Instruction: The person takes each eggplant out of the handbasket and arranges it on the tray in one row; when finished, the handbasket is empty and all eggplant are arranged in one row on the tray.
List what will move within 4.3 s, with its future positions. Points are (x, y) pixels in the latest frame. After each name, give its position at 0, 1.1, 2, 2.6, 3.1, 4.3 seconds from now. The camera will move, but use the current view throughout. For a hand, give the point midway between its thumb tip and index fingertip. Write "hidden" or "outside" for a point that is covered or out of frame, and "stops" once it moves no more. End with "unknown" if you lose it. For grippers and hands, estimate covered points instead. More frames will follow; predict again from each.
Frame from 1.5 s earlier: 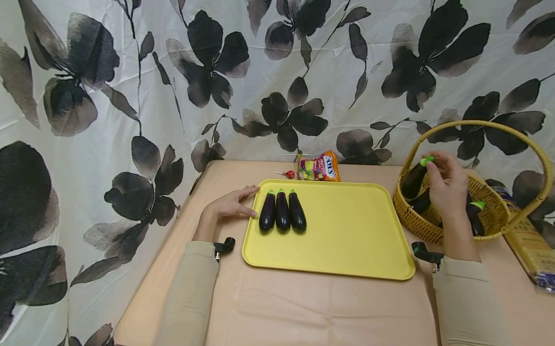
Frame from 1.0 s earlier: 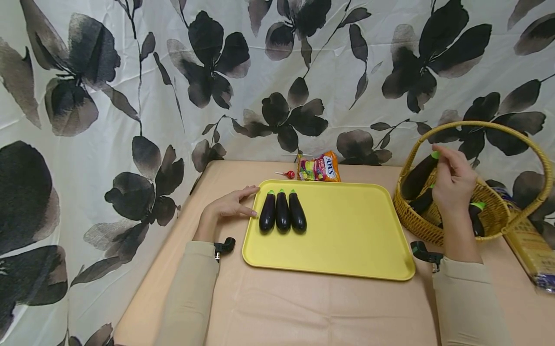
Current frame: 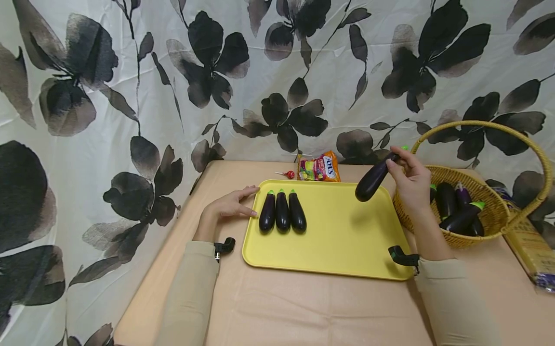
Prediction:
dark purple eggplant with green stem: (374, 180) (331, 204) (328, 215) (321, 210) (317, 212) (312, 213)
right hand: (390, 155) (325, 190) (317, 206) (315, 208) (313, 211) (313, 214)

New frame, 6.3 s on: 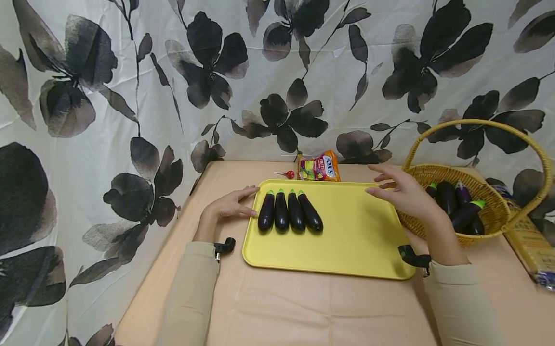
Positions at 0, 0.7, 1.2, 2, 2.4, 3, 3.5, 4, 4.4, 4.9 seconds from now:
dark purple eggplant with green stem: (430, 191) (430, 191) (430, 191) (421, 198) (420, 197) (418, 200) (419, 197) (421, 189) (426, 181) (421, 179)
right hand: (368, 177) (413, 171) (423, 180) (420, 190) (418, 191) (416, 192) (414, 192) (420, 184) (426, 173) (418, 175)

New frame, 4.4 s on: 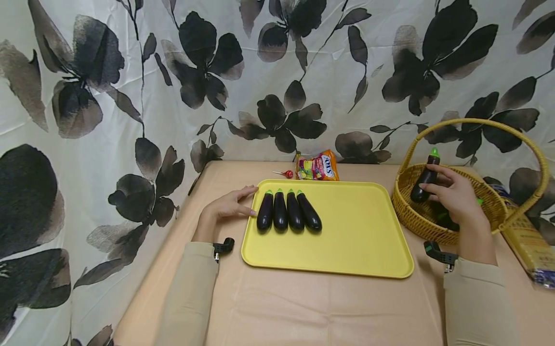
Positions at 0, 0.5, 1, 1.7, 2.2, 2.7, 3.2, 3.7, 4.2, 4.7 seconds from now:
dark purple eggplant with green stem: (425, 181) (420, 179) (408, 179) (373, 180) (357, 188) (342, 195) (334, 204) (331, 210) (328, 215) (326, 217)
right hand: (424, 172) (417, 175) (409, 177) (372, 176) (353, 185) (338, 192) (328, 202) (326, 208) (323, 213) (320, 213)

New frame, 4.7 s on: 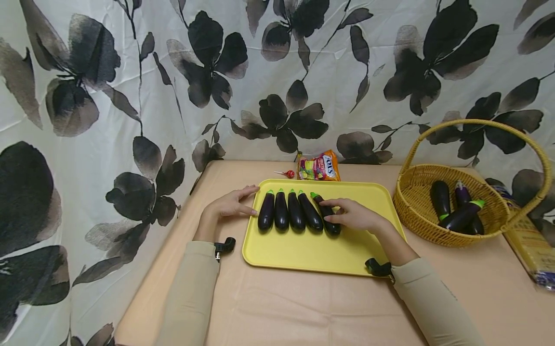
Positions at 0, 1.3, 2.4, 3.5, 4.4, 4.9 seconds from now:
dark purple eggplant with green stem: (460, 216) (460, 216) (460, 216) (460, 216) (453, 210) (449, 200)
right hand: (321, 212) (340, 194) (404, 176) (455, 196) (451, 196) (444, 196)

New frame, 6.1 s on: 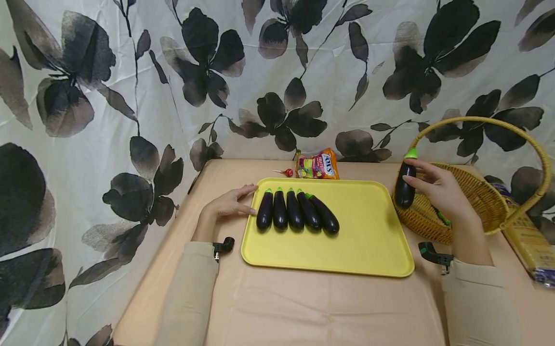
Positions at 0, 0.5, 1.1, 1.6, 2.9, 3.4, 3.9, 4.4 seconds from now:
dark purple eggplant with green stem: (405, 183) (384, 185) (362, 192) (355, 198) (345, 207) (344, 212) stops
right hand: (406, 168) (379, 175) (355, 187) (348, 195) (339, 204) (337, 208) stops

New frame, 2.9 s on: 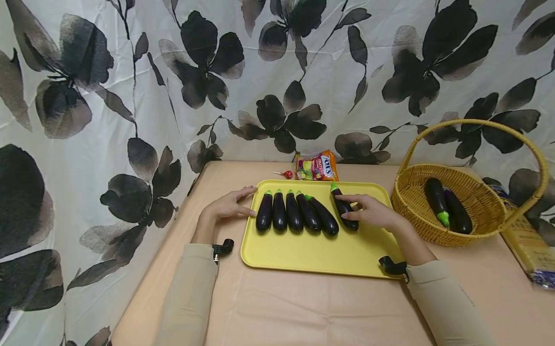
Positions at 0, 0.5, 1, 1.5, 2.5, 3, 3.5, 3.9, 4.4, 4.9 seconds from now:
right hand: (338, 207) (336, 210) (334, 209) (334, 210) (335, 212) (351, 193) (393, 172) (423, 176) (442, 195) (450, 201)

